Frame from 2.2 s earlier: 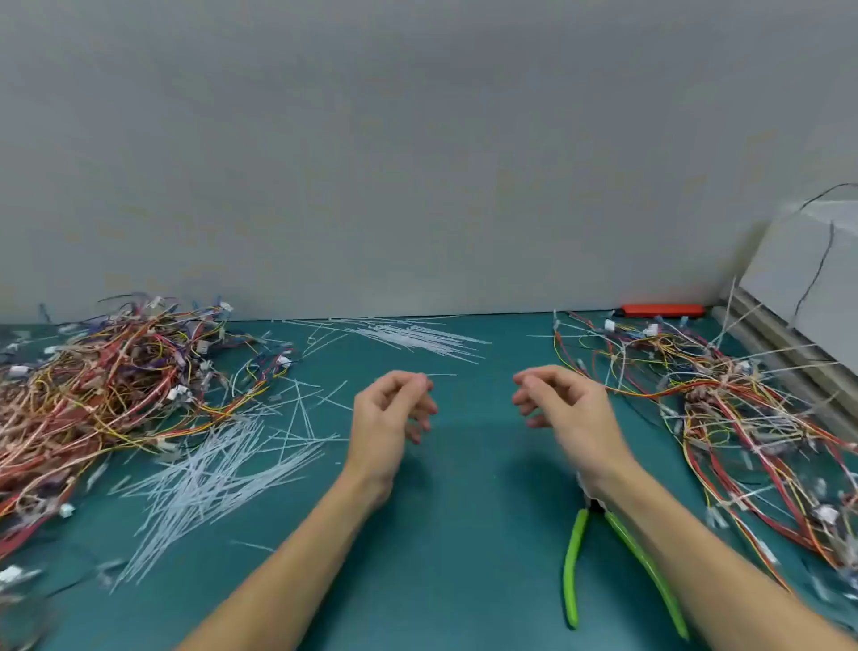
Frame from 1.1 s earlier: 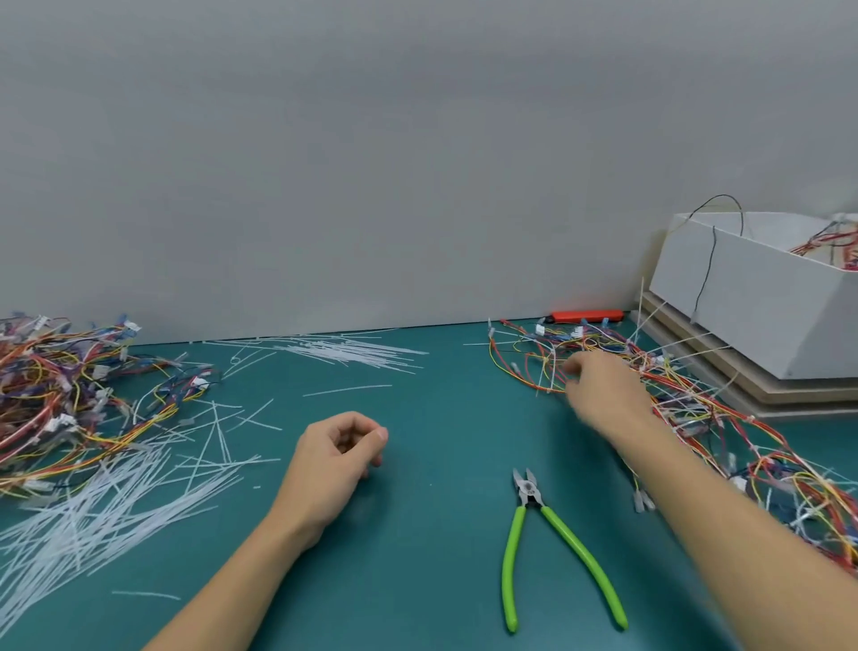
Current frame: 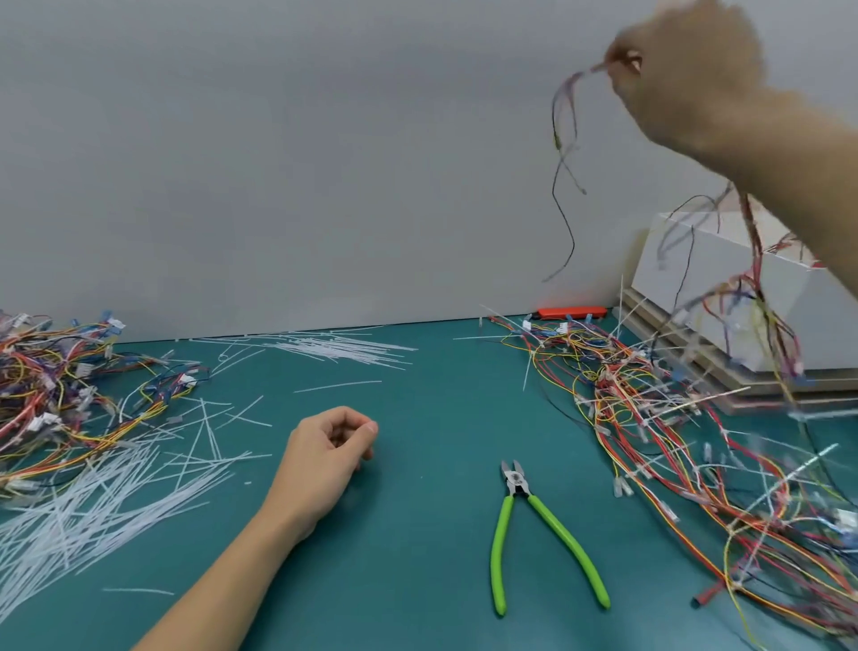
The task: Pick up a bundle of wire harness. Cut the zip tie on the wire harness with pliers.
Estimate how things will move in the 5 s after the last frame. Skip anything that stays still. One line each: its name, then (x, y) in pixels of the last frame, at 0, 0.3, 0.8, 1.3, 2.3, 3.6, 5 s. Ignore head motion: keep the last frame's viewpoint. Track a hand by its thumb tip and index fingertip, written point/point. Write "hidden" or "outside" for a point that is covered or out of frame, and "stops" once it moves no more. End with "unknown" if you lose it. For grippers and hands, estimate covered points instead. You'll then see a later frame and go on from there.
multicolored wire harness: (748, 235) (533, 283) (483, 387) (464, 388) (380, 401) (380, 413) (354, 417)
green-handled cutting pliers: (531, 525) (531, 525) (531, 525) (531, 525) (531, 525) (527, 535) (415, 424)
white zip tie: hidden hidden (585, 498) (565, 483) (430, 489) (433, 428) (350, 340)
left hand: (373, 422)/(375, 434) (379, 420)/(378, 431) (374, 412)/(383, 390) (320, 375)/(342, 375) (269, 376)/(301, 379) (382, 468)/(376, 462) (338, 400)/(346, 396)
right hand: (621, 60)/(623, 78) (444, 195)/(448, 210) (320, 274)/(301, 273) (498, 425)/(499, 413) (403, 416)/(388, 429) (532, 523)/(567, 531) (409, 388)/(401, 418)

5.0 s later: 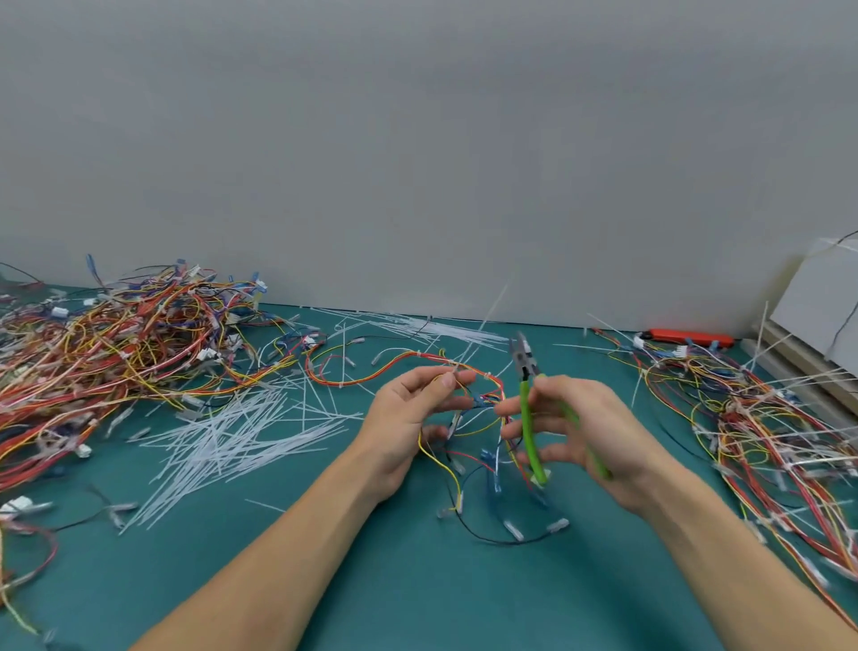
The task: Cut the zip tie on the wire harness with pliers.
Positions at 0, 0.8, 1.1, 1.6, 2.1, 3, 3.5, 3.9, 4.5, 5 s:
multicolored wire harness: (469, 396) (450, 388) (457, 391) (457, 394) (459, 397) (460, 400) stops
green-handled cutting pliers: (544, 409) (522, 447) (529, 449) stops
white zip tie: (485, 319) (429, 391) (522, 343) (489, 343) (525, 354) (524, 339) (520, 351) (516, 344) stops
left hand: (458, 377)/(461, 376) (470, 394)/(482, 389) (471, 397)/(483, 394) (467, 397)/(479, 395) (478, 408)/(490, 408) (477, 405)/(485, 411) (480, 408)/(488, 407) (479, 406)/(486, 408) (479, 405)/(490, 400) (479, 406)/(488, 401)
right hand: (530, 378)/(519, 405) (525, 428)/(479, 437) (533, 430)/(485, 436) (535, 432)/(486, 430) (524, 429)/(475, 438) (517, 427)/(484, 438) (518, 429)/(484, 446) (511, 420)/(483, 439) (512, 414)/(488, 434) (514, 421)/(481, 441)

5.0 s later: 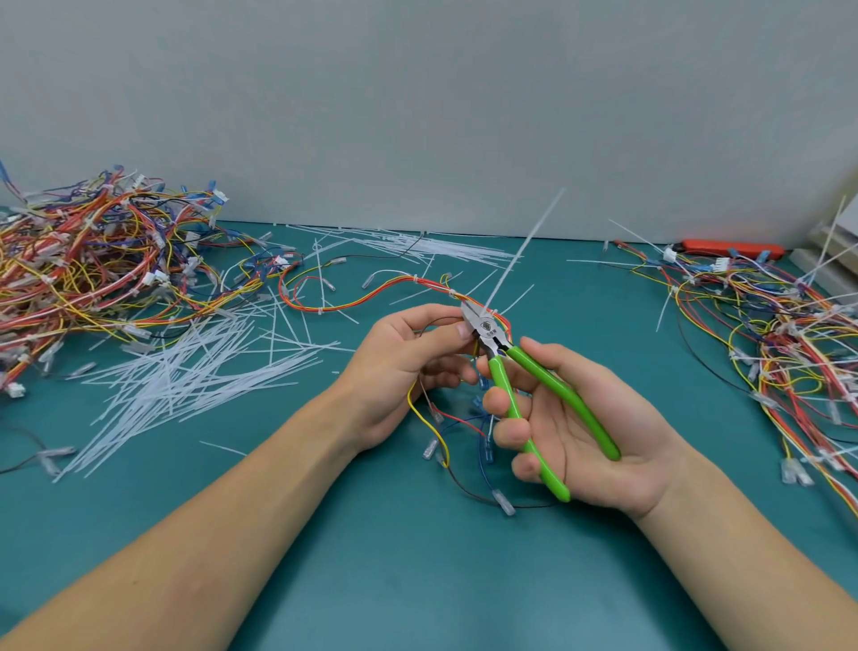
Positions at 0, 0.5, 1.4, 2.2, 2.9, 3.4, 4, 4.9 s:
white zip tie: (523, 250) (524, 249) (547, 246) (530, 245) (514, 255) (513, 252) (504, 256) (486, 265)
right hand: (512, 349)/(470, 374) (512, 344)/(480, 372) (518, 340)/(485, 364) (514, 334)/(482, 365) (511, 338)/(467, 377) (510, 339)/(483, 371) (510, 342)/(466, 380) (502, 346)/(466, 384)

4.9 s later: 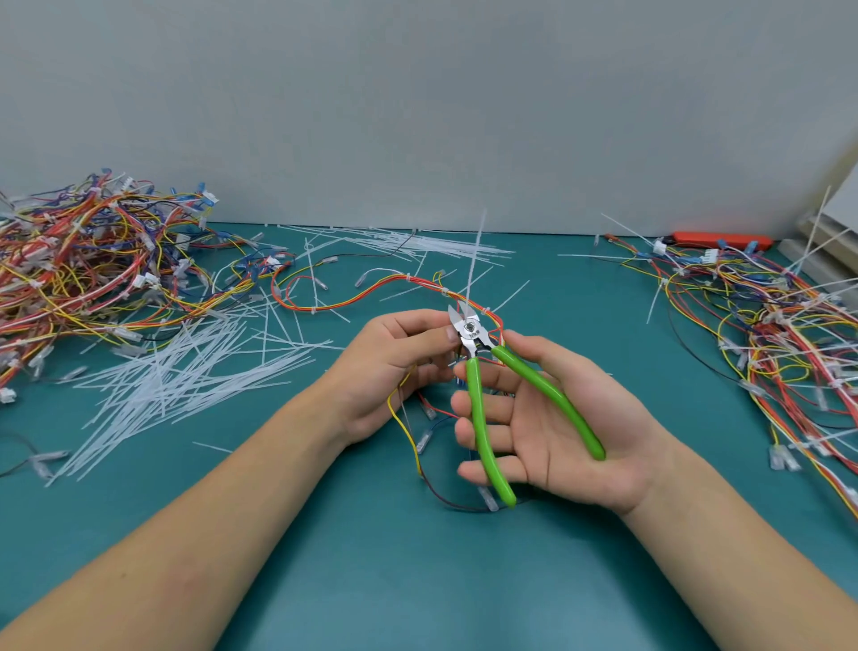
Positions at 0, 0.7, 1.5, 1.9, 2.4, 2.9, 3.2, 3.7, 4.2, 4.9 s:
green-handled cutting pliers: (505, 392) (522, 387) (524, 385) (523, 389) (522, 393) (530, 389) (512, 399) (531, 392) (511, 398) (527, 391)
white zip tie: (475, 260) (491, 249) (512, 274) (514, 264) (518, 256) (513, 263) (489, 262) (535, 275) (488, 270) (518, 264)
right hand: (492, 340)/(456, 378) (502, 321)/(471, 369) (497, 330)/(469, 365) (497, 337)/(470, 372) (503, 336)/(462, 374) (497, 337)/(475, 369) (495, 342)/(456, 382) (496, 338)/(480, 372) (494, 341)/(456, 381) (496, 340)/(473, 374)

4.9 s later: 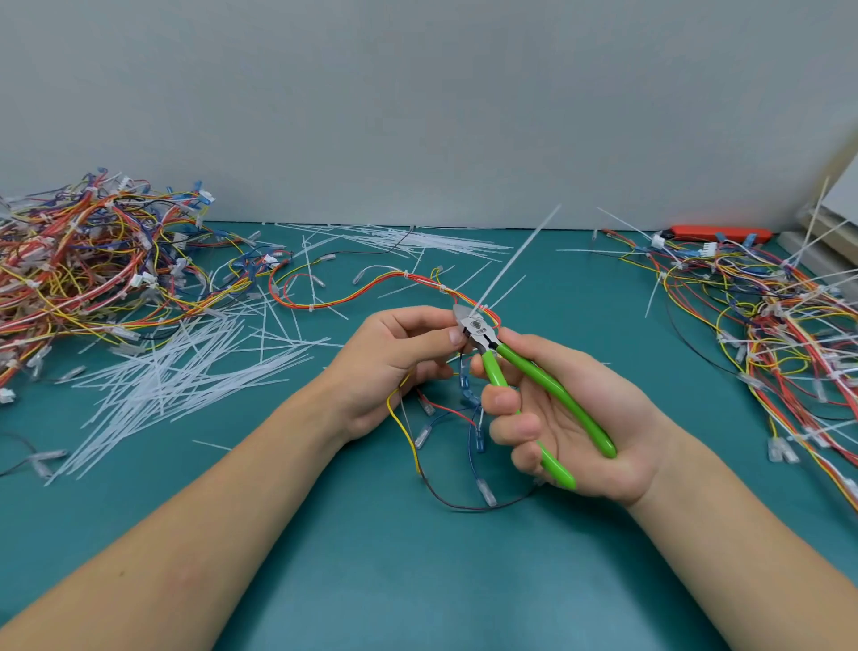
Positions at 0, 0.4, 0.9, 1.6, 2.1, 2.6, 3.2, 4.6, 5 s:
green-handled cutting pliers: (524, 385) (513, 389) (523, 387) (516, 388) (513, 390) (511, 388) (509, 391) (508, 393) (525, 390)
white zip tie: (515, 259) (510, 261) (511, 270) (517, 290) (484, 292) (475, 269) (516, 316) (547, 336) (555, 336)
right hand: (493, 335)/(470, 369) (487, 337)/(458, 374) (488, 331)/(470, 367) (486, 332)/(468, 370) (483, 332)/(464, 374) (487, 332)/(464, 372) (486, 332)/(455, 377) (484, 332)/(452, 375) (489, 327)/(475, 370)

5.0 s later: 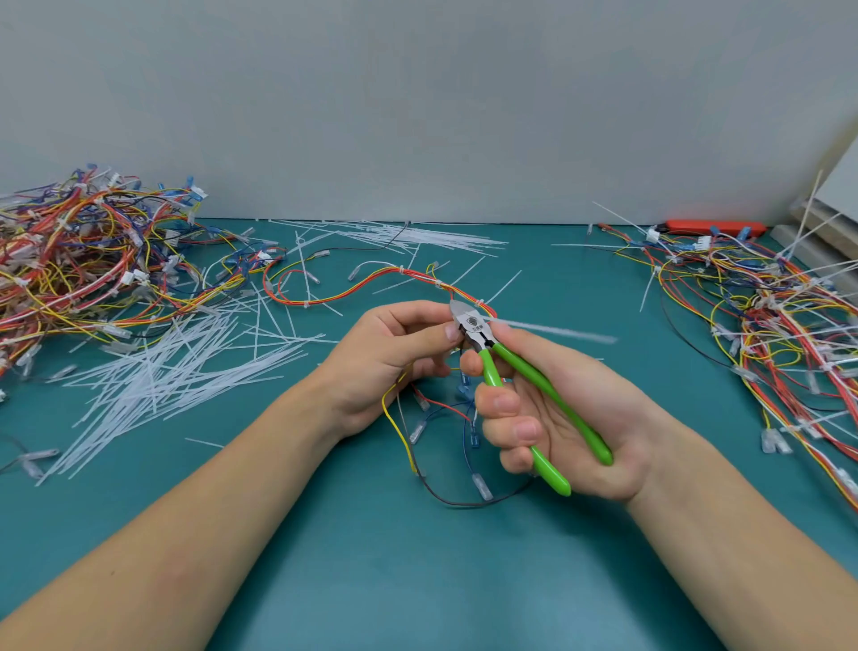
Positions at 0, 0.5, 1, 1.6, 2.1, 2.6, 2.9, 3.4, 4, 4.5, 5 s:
multicolored wire harness: (441, 318) (440, 320) (442, 320) (440, 319) (440, 319) (439, 320) (440, 319) (438, 317) (440, 320) (463, 336) (464, 335)
green-handled cutting pliers: (519, 384) (512, 385) (524, 387) (510, 391) (508, 391) (511, 389) (514, 389) (505, 390) (513, 390) (557, 354) (604, 323)
white zip tie: (550, 330) (555, 325) (558, 334) (507, 386) (525, 383) (522, 383) (521, 383) (512, 370) (460, 391) (458, 500) (458, 500)
left hand: (457, 333)/(471, 326) (451, 334)/(467, 326) (455, 338)/(475, 327) (456, 332)/(473, 325) (455, 333)/(473, 330) (454, 334)/(475, 330) (454, 331)/(474, 331) (452, 329)/(474, 328) (453, 330)/(475, 332) (452, 328)/(467, 324) (429, 318)/(442, 318)
right hand: (483, 321)/(469, 364) (487, 328)/(458, 364) (483, 330)/(472, 374) (480, 329)/(455, 383) (479, 332)/(447, 383) (479, 329)/(454, 378) (481, 325)/(465, 377) (476, 329)/(445, 381) (480, 323)/(459, 375) (526, 286)/(506, 328) (564, 314)/(567, 312)

